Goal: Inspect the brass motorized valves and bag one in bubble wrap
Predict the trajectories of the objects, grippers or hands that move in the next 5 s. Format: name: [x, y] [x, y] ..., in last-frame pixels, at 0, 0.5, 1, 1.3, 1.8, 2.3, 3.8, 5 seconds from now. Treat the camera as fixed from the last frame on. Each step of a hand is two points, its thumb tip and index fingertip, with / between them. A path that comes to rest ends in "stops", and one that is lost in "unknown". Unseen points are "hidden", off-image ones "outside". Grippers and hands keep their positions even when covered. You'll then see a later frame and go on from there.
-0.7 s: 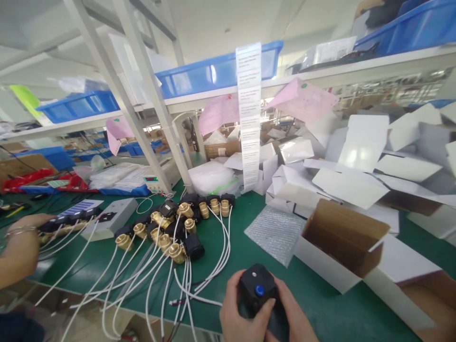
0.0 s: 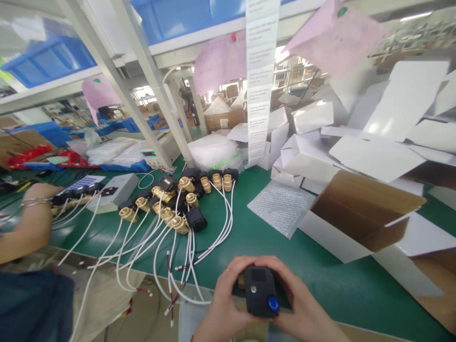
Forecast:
brass valve with black actuator and white cable: [259, 290] [267, 296] [265, 287] [263, 282] [258, 274] [263, 278] [246, 295] [245, 289]
left hand: [273, 318]/[256, 265] [273, 320]/[257, 267] [276, 309]/[254, 258] [270, 291]/[260, 257] [265, 284]/[251, 247] [240, 271]/[246, 250] [225, 270]/[245, 273] [245, 280]/[237, 268]
right hand: [272, 312]/[255, 271] [267, 311]/[255, 274] [265, 306]/[254, 266] [267, 306]/[254, 264] [263, 295]/[255, 255] [269, 277]/[263, 259] unknown

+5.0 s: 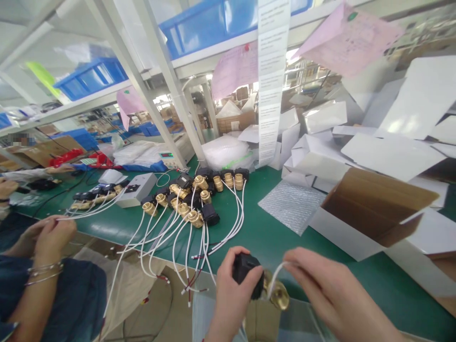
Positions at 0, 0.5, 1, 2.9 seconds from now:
brass valve with black actuator and white cable: [256, 279] [258, 283] [249, 273] [260, 301]
left hand: [257, 265]/[249, 256] [255, 265]/[246, 253] [249, 259]/[240, 250] [250, 267]/[258, 270]
right hand: [283, 271]/[281, 287] [276, 265]/[288, 291] [273, 285]/[275, 305] [272, 261]/[263, 265]

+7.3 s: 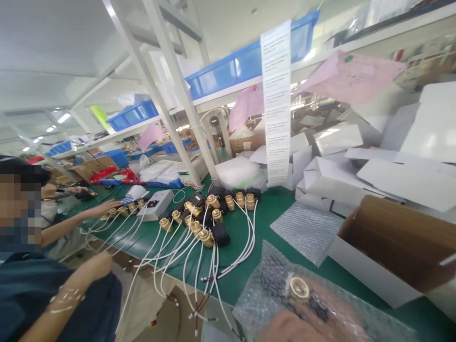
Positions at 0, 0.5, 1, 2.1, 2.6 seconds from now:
brass valve with black actuator and white cable: [294, 291] [288, 283] [290, 279] [320, 297] [335, 255]
bubble wrap bag: [306, 302] [319, 305] [308, 287] [323, 298] [337, 256]
left hand: outside/[306, 328] [293, 330]/[298, 322] [285, 307]/[294, 315] [336, 336]/[301, 254] [354, 293]/[322, 229]

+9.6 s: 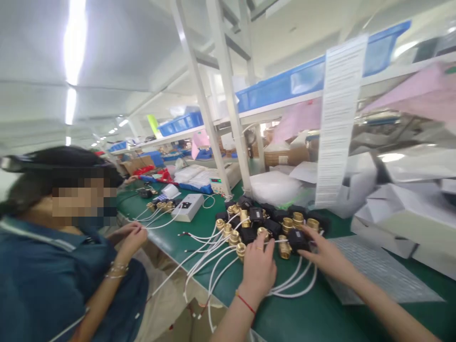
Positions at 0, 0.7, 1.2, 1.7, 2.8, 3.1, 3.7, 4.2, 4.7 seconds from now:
brass valve with black actuator and white cable: [295, 242] [330, 292] outside outside outside outside [391, 246] hidden outside
left hand: [268, 262]/[272, 240] [269, 263]/[277, 247] outside/[360, 323] outside outside/[374, 341] outside/[370, 330] [402, 273]/[408, 210] unknown

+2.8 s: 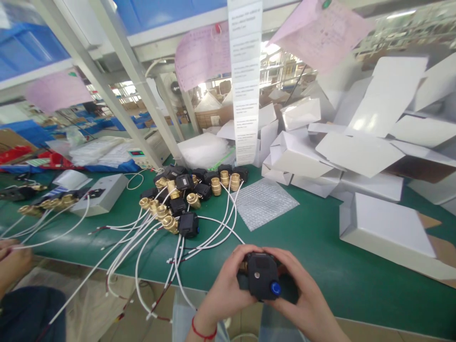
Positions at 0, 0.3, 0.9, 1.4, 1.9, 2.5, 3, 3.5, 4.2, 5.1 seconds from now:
brass valve with black actuator and white cable: [262, 276] [258, 269] [239, 191] hidden [277, 273] [262, 281] stops
left hand: [264, 294]/[263, 256] [262, 287]/[261, 250] [254, 215]/[251, 141] unknown
right hand: [267, 288]/[265, 254] [264, 282]/[261, 251] [240, 219]/[256, 131] unknown

